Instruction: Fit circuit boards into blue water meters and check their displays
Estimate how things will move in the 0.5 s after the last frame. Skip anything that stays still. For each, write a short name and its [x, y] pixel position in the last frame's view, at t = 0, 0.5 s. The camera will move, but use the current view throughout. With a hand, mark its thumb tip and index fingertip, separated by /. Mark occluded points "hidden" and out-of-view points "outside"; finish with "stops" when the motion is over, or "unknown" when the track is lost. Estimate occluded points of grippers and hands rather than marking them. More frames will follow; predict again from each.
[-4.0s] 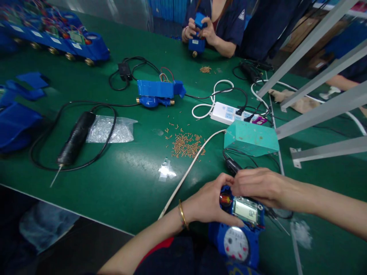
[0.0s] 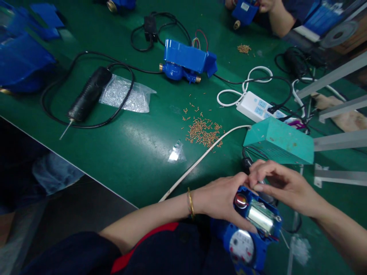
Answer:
right hand: [256, 183]/[260, 181] [252, 173]/[253, 168]

